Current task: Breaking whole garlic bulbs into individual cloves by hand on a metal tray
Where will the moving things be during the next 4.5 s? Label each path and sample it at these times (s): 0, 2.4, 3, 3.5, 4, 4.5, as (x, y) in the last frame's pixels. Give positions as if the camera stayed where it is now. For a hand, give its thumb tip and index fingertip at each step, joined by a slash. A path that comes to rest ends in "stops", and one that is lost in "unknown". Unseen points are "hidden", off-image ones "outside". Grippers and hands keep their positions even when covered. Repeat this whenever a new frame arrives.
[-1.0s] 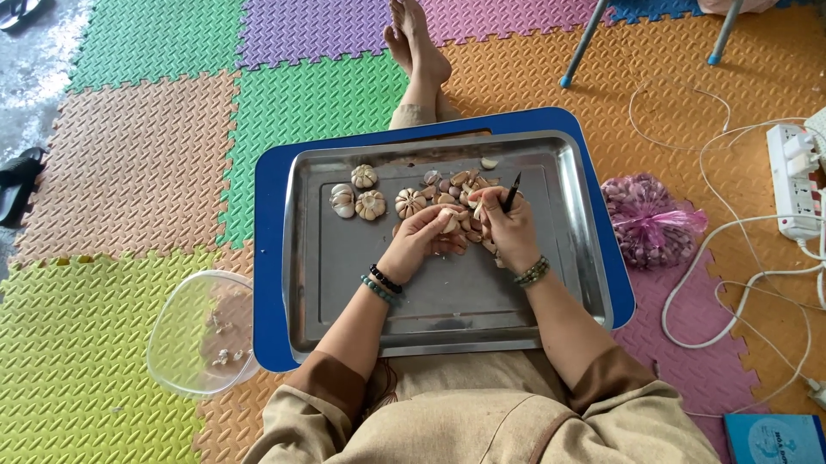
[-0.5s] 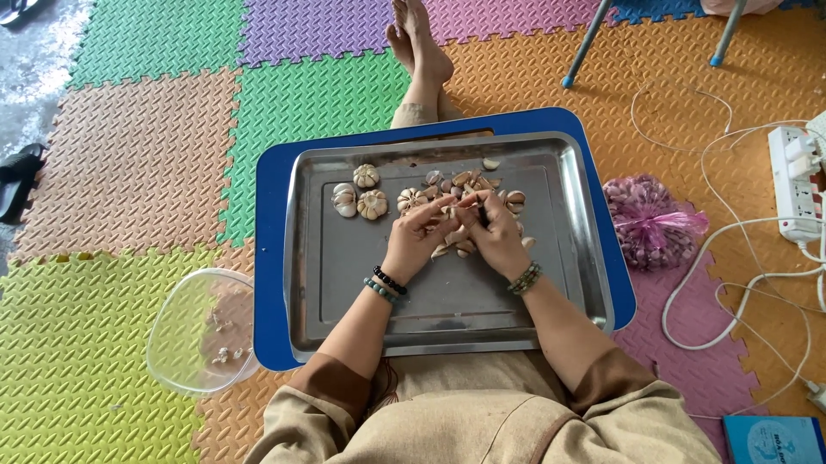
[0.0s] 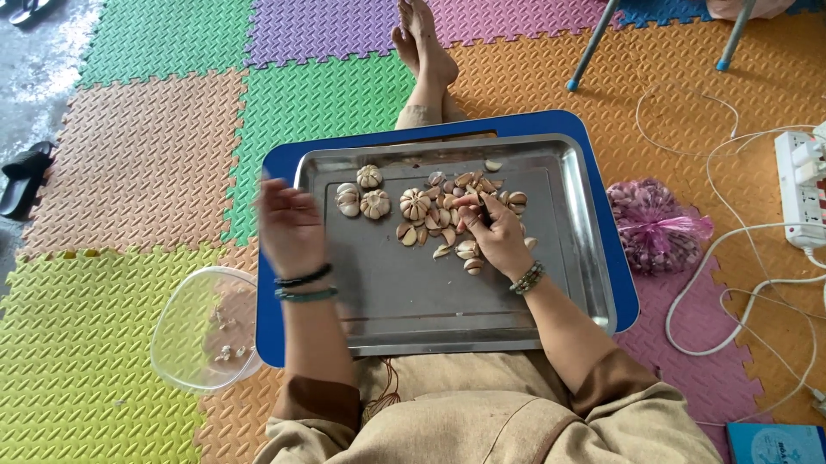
small black knife: (484, 213) (619, 216) (467, 232) (489, 205) (474, 219) (476, 214)
left hand: (265, 187)/(272, 187) (404, 197)/(407, 183) (432, 208)/(434, 198) (452, 215)/(455, 205) (446, 211)/(449, 205) (455, 217)/(453, 206)
right hand: (460, 207)/(454, 200) (579, 203)/(566, 199) (465, 248)/(468, 230) (454, 213)/(462, 200) (447, 223)/(447, 202) (450, 215)/(452, 202)

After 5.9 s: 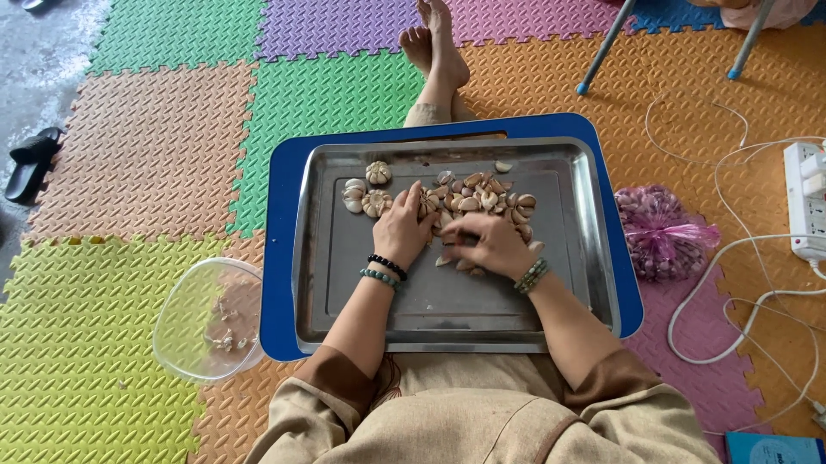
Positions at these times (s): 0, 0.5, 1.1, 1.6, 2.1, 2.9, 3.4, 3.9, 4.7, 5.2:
small black knife: (465, 237) (488, 212) (485, 218) (487, 219) (500, 210) (493, 214) (493, 213) (494, 218) stops
garlic bulb: (425, 204) (436, 197) (462, 212) (461, 218) (466, 222) (469, 211) (468, 212) (467, 216) (460, 221) (461, 220)
left hand: (435, 217)/(418, 183) (445, 210)/(426, 171) (473, 230)/(460, 193) (470, 223)/(463, 202) (459, 227)/(457, 211) (462, 218)/(459, 195) (460, 217)/(459, 197) (465, 223)/(460, 200) (463, 220)/(469, 205) (458, 217)/(460, 200)
right hand: (440, 252)/(443, 234) (464, 205)/(462, 195) (464, 211)/(464, 196) (467, 205)/(464, 193) (476, 207)/(464, 203) (472, 201)/(470, 190) (474, 201)/(468, 193) (472, 202)/(461, 196) (460, 202)/(456, 204) (471, 197)/(456, 195)

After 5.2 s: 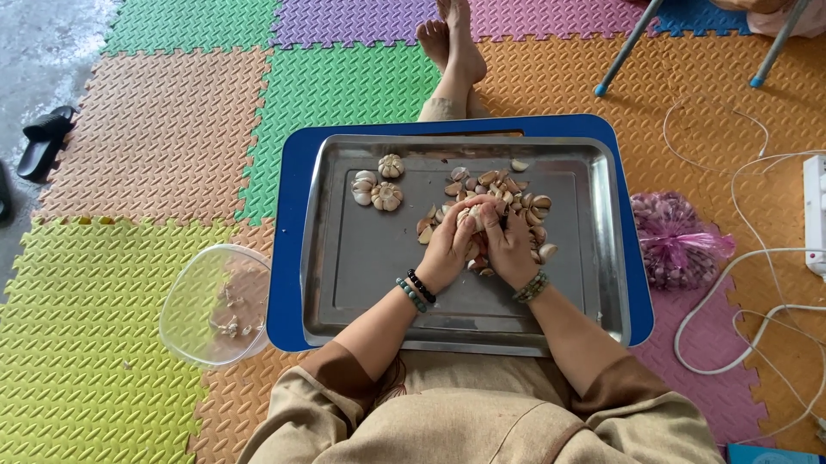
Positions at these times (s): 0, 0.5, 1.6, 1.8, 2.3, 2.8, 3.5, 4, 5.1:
small black knife: (503, 220) (531, 197) (506, 218) (525, 206) (506, 213) (500, 216) (509, 210) (500, 220) (539, 192)
garlic bulb: (474, 218) (501, 191) (470, 185) stops
garlic bulb half: hidden (453, 204) (474, 216) (466, 214) (473, 213) (470, 215) (471, 213) (474, 219) hidden
left hand: (471, 215)/(474, 197) (451, 203)/(457, 187) (475, 217)/(477, 201) (464, 208)/(469, 198) (467, 212)/(470, 209) (468, 213)/(465, 214) (472, 212)/(472, 211) (476, 214)/(485, 232) (251, 192)/(253, 182)
right hand: (485, 195)/(471, 193) (520, 183)/(509, 172) (490, 195)/(479, 192) (511, 189)/(498, 189) (484, 202)/(481, 183) (479, 199)/(470, 197) (486, 201)/(484, 194) (481, 208)/(478, 199) (521, 180)/(511, 184)

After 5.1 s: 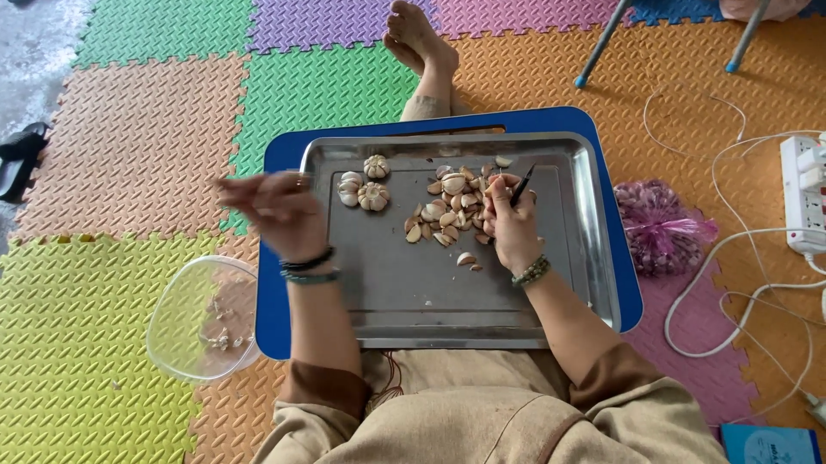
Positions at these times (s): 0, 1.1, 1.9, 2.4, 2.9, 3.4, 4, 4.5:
small black knife: (520, 188) (488, 205) (522, 188) (488, 205) (515, 190) (485, 208) (510, 191) (490, 206)
left hand: (227, 204)/(228, 193) (434, 183)/(451, 180) (443, 188)/(453, 182) (459, 194)/(463, 183) (452, 192)/(458, 184) (461, 199)/(463, 188) (413, 177)/(419, 164) (467, 206)/(463, 191)
right hand: (501, 177)/(492, 181) (461, 197)/(464, 179) (503, 178)/(493, 184) (464, 199)/(466, 194) (494, 183)/(485, 186) (466, 199)/(467, 189) (488, 186)/(492, 174) (478, 196)/(478, 210)

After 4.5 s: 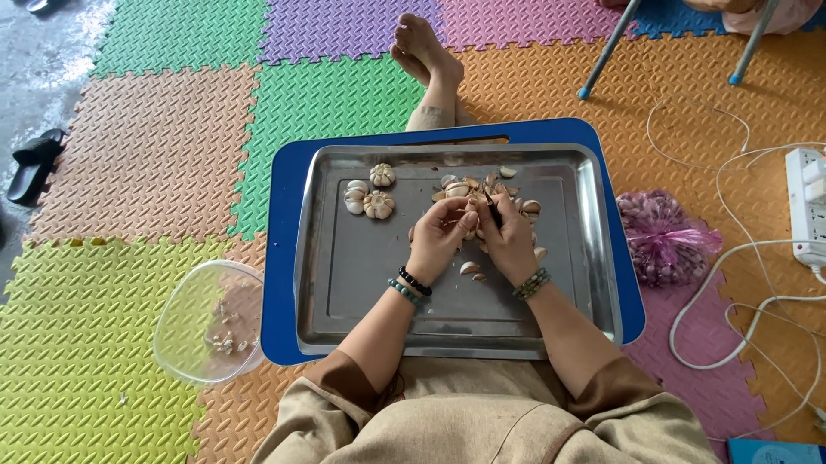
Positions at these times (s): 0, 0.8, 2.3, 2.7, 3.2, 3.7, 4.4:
small black knife: (494, 213) (494, 212) (459, 209) (450, 205) (475, 212) (495, 208) (487, 217)
garlic bulb: (457, 189) (457, 189) (457, 189) (458, 195) (459, 202) (454, 204) (458, 209)
left hand: (472, 213)/(468, 198) (461, 206)/(469, 199) (292, 197)/(289, 189) (201, 293)/(192, 284) (413, 185)/(422, 162) (447, 202)/(455, 194) (464, 214)/(455, 189)
right hand: (482, 203)/(483, 217) (483, 200)/(485, 226) (467, 214)/(455, 185) (452, 211)/(452, 190) (452, 208)/(458, 187) (464, 199)/(467, 191) (468, 203)/(463, 192)

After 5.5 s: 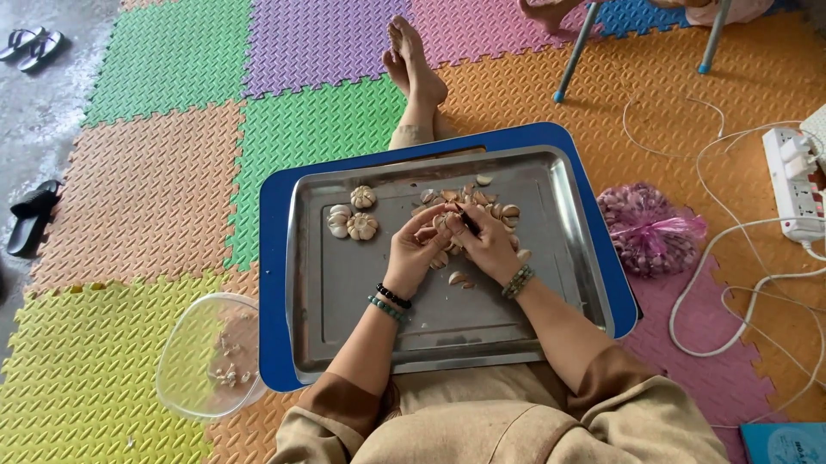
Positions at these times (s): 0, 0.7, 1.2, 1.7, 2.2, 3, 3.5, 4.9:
small black knife: (470, 223) (476, 216) (500, 201) (483, 212) (475, 216) (376, 221) (473, 211) (476, 215)
garlic bulb: (445, 223) (449, 230) (451, 231) (449, 224) (442, 226) (353, 248) (428, 230) (436, 231)
left hand: (451, 232)/(438, 204) (460, 238)/(445, 216) (451, 232)/(453, 215) (451, 231)/(450, 225) (450, 228)/(444, 221) (350, 247)/(351, 248) (424, 228)/(421, 214) (442, 237)/(429, 217)
right hand: (449, 212)/(447, 207) (458, 210)/(456, 211) (478, 199)/(468, 208) (456, 207)/(456, 217) (440, 211)/(445, 215) (359, 236)/(365, 234) (439, 216)/(446, 219) (440, 220)/(446, 213)

